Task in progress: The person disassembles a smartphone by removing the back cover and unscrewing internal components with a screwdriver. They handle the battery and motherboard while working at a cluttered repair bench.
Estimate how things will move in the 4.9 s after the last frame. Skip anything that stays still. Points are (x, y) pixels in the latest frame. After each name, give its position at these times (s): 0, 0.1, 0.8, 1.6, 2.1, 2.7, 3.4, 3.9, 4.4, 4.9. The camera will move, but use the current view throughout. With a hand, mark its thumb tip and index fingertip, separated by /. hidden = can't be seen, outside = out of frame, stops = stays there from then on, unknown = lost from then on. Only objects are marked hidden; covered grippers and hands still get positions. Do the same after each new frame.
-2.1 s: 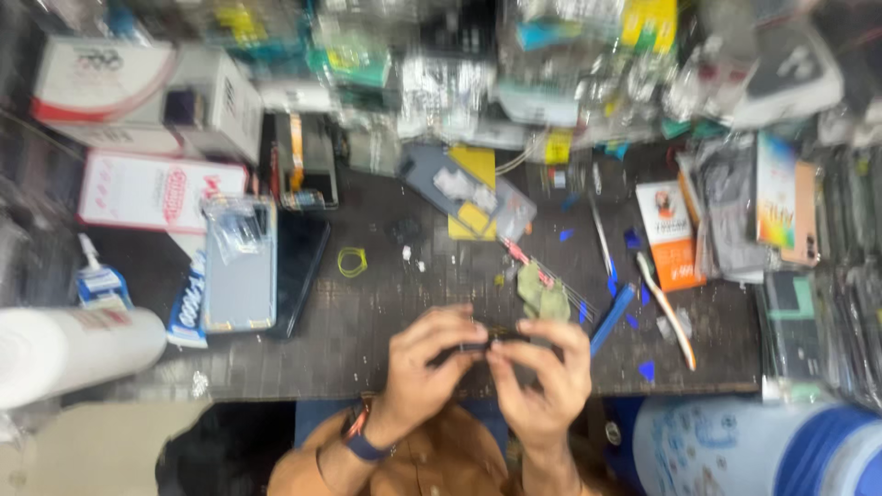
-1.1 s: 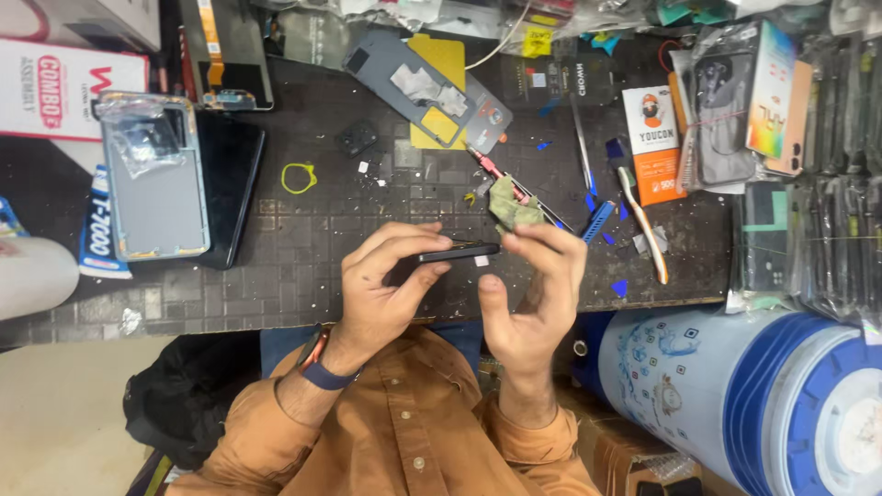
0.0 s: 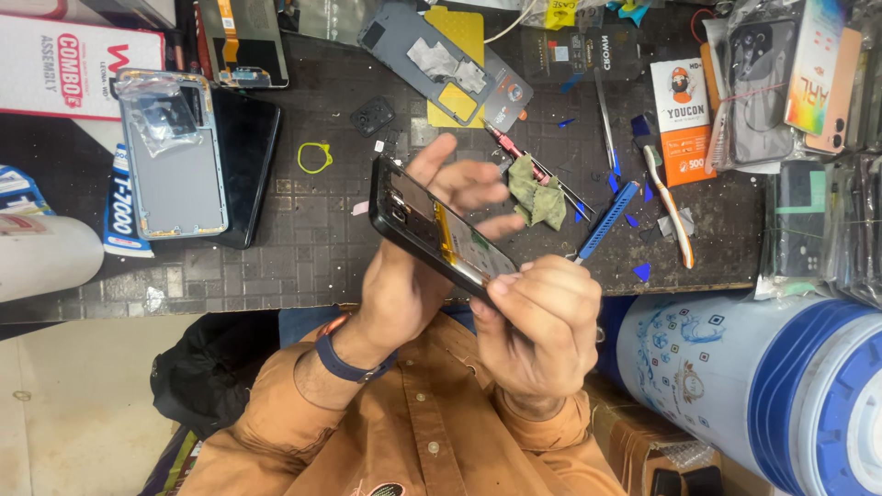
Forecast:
black smartphone with exposed battery: (448, 237) (454, 249) (461, 230) (412, 234) (385, 275) (409, 290) (403, 285) (392, 279) (383, 276) (367, 254)
white and orange YOUCON card: (684, 121) (684, 121) (684, 121) (684, 121) (684, 121) (684, 121) (687, 104) (689, 88) (609, 133) (499, 195)
left hand: (399, 224)/(449, 141) (423, 247)/(445, 149) (436, 221)/(426, 181) (308, 197)/(448, 148) (289, 239)/(425, 197) (328, 260)/(450, 224) (324, 254)/(432, 220) (312, 243)/(419, 210) (296, 240)/(408, 202) (247, 221)/(401, 161)
right hand: (470, 289)/(498, 284) (480, 285)/(509, 281) (640, 309)/(596, 284) (445, 311)/(450, 303) (460, 316)/(455, 281) (432, 312)/(431, 295) (675, 143)/(706, 126) (683, 126)/(692, 135) (736, 125)/(740, 126) (519, 240)/(522, 227)

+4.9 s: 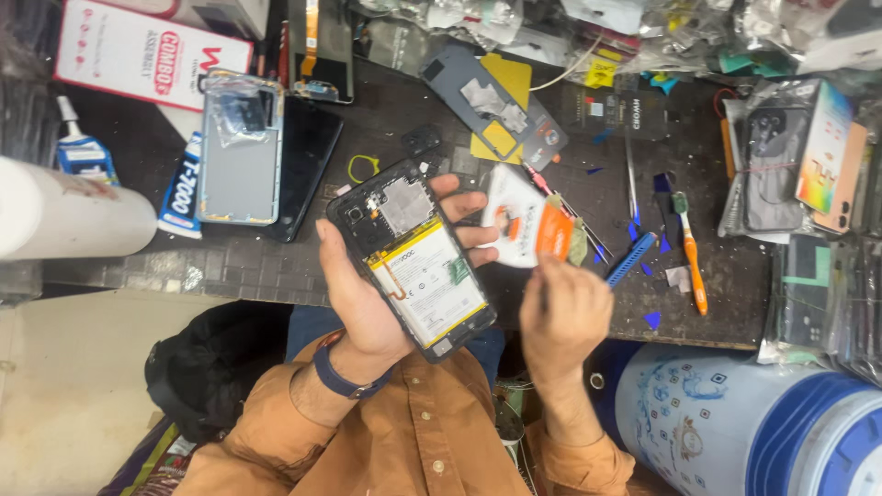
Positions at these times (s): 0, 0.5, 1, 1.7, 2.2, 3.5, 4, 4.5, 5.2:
black smartphone with exposed battery: (411, 262) (419, 254) (446, 268) (505, 277) (530, 279) (467, 252) (466, 263) stops
white and orange YOUCON card: (529, 223) (463, 258) stops
left hand: (309, 218)/(450, 181) (315, 212)/(464, 174) (384, 246)/(482, 202) (477, 289)/(477, 215) (453, 275)/(458, 218) (419, 280)/(411, 239) (434, 299)/(407, 230) stops
right hand: (541, 269)/(547, 255) (509, 321)/(522, 287) (440, 355)/(485, 279) (520, 311)/(508, 280) (538, 311)/(532, 282) (480, 301)/(502, 223) (483, 311)/(495, 233) (550, 196)/(560, 185) (544, 191)/(552, 182)

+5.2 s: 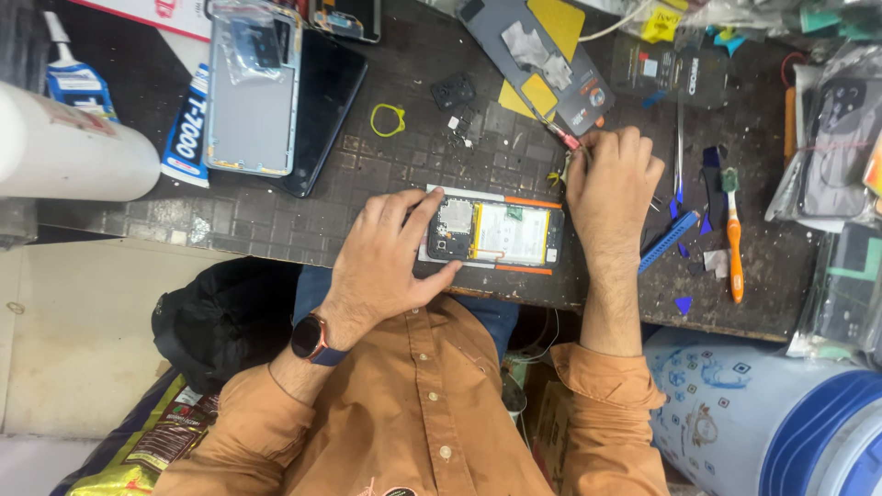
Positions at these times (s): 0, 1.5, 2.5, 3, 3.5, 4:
black smartphone with exposed battery: (493, 231) (461, 222) stops
pink precision screwdriver: (571, 142) (716, 155) (659, 183) (616, 288) (562, 209) (556, 166)
left hand: (455, 264)/(435, 188) (426, 153)/(419, 152) (413, 163)/(404, 167) (408, 170)/(412, 170) (401, 170)/(391, 188) (394, 156)/(390, 162)
right hand: (579, 154)/(590, 144) (703, 170)/(737, 140) (676, 222)/(663, 194) (634, 277)/(581, 256) (575, 210)/(589, 169) (559, 176)/(581, 130)

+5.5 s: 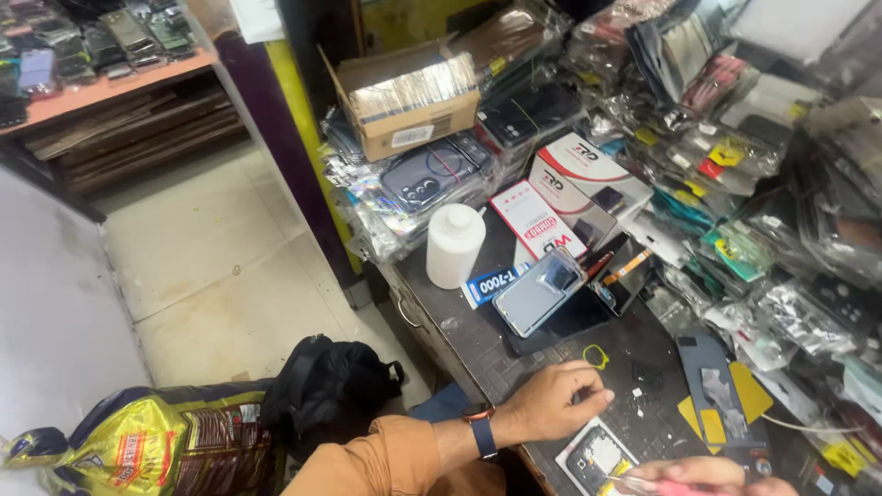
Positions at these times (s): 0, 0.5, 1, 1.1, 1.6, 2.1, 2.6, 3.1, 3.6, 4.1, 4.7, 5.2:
black smartphone with exposed battery: (609, 468) (609, 468) (609, 468) (609, 468) (609, 468) (609, 468) (609, 468) (609, 468) (609, 468) (609, 468) outside outside
pink precision screwdriver: (668, 489) (651, 441) (642, 433) (644, 435) (646, 449) outside outside outside outside outside outside outside
left hand: (610, 398)/(595, 398) (609, 390)/(596, 388) (607, 394)/(594, 391) (609, 399)/(595, 391) (605, 412)/(598, 401) (611, 400)/(602, 429) (677, 487)/outside (672, 494)/outside (665, 490)/outside (660, 463)/outside outside/(630, 439) outside/(627, 445)
right hand: (745, 473)/(686, 467) (710, 429)/(680, 433) (700, 396)/(638, 420) (701, 396)/(639, 421) (715, 414)/(644, 427) outside outside outside outside outside outside outside

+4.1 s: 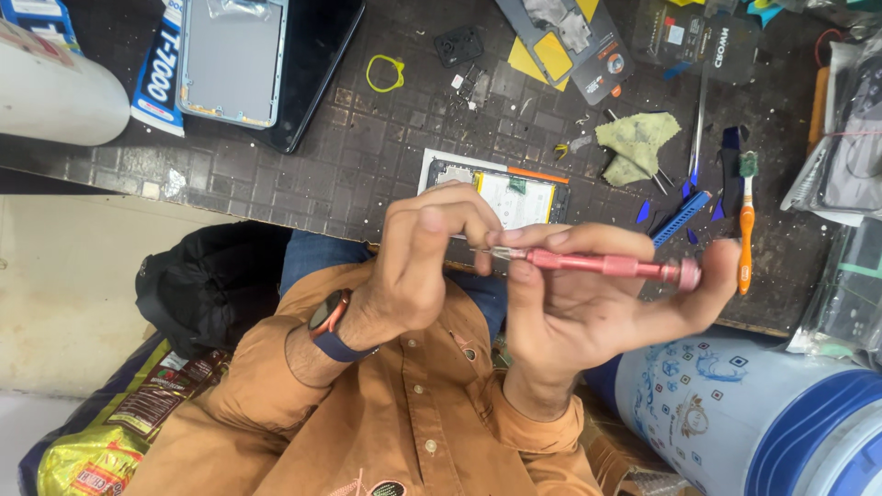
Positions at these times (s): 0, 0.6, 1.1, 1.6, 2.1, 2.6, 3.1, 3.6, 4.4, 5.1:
black smartphone with exposed battery: (496, 197) (485, 206) (483, 207) (482, 207) (488, 205) (485, 205) (480, 208) (481, 206) (491, 208) (488, 208)
pink precision screwdriver: (595, 263) (527, 215) (523, 209) (490, 205) (510, 204) (501, 207) (498, 203) (498, 206) (546, 168) (520, 117)
left hand: (434, 210)/(474, 258) (457, 255)/(445, 154) (457, 248)/(448, 161) stops
right hand: (521, 250)/(732, 259) (492, 214)/(579, 197) (489, 211)/(565, 196) (487, 212)/(506, 206) (502, 206)/(548, 199) (499, 216)/(536, 194) (494, 206)/(527, 185) (489, 209)/(541, 195) (519, 170)/(579, 129) (495, 120)/(535, 93)

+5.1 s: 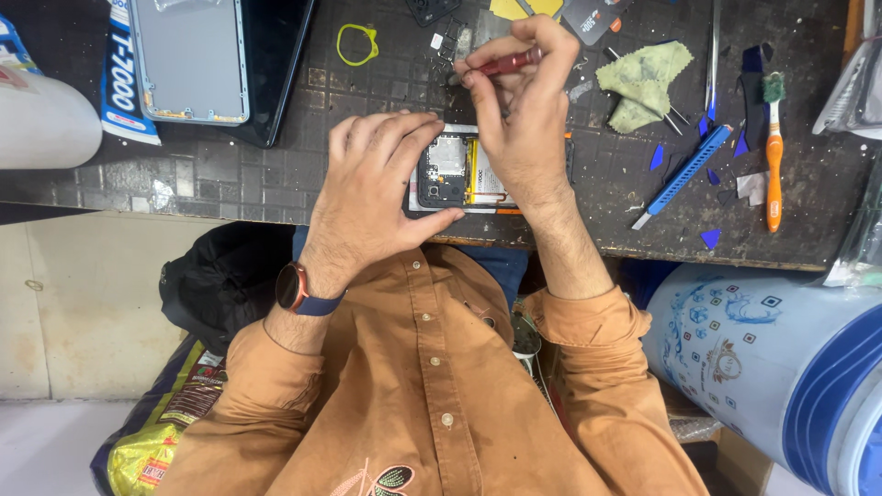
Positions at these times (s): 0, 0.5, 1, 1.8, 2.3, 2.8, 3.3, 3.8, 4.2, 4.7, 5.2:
black smartphone with exposed battery: (480, 171) (481, 169) (472, 173) (486, 171) (488, 171) (487, 171) (442, 179) (438, 176) (442, 176) (440, 177) (477, 174)
pink precision screwdriver: (504, 65) (527, 107) (500, 119) (487, 142) (473, 153) (457, 165) (449, 155) (447, 163) (449, 158) (450, 171) (513, 143)
right hand: (478, 72)/(517, 35) (495, 130)/(570, 58) (467, 145)/(535, 70) (453, 158)/(510, 103) (449, 171)/(425, 140) (430, 172)/(450, 141) (450, 168)/(440, 126) (441, 174)/(459, 148) (448, 163)/(477, 135) (452, 165)/(472, 140) (482, 146)/(533, 109)

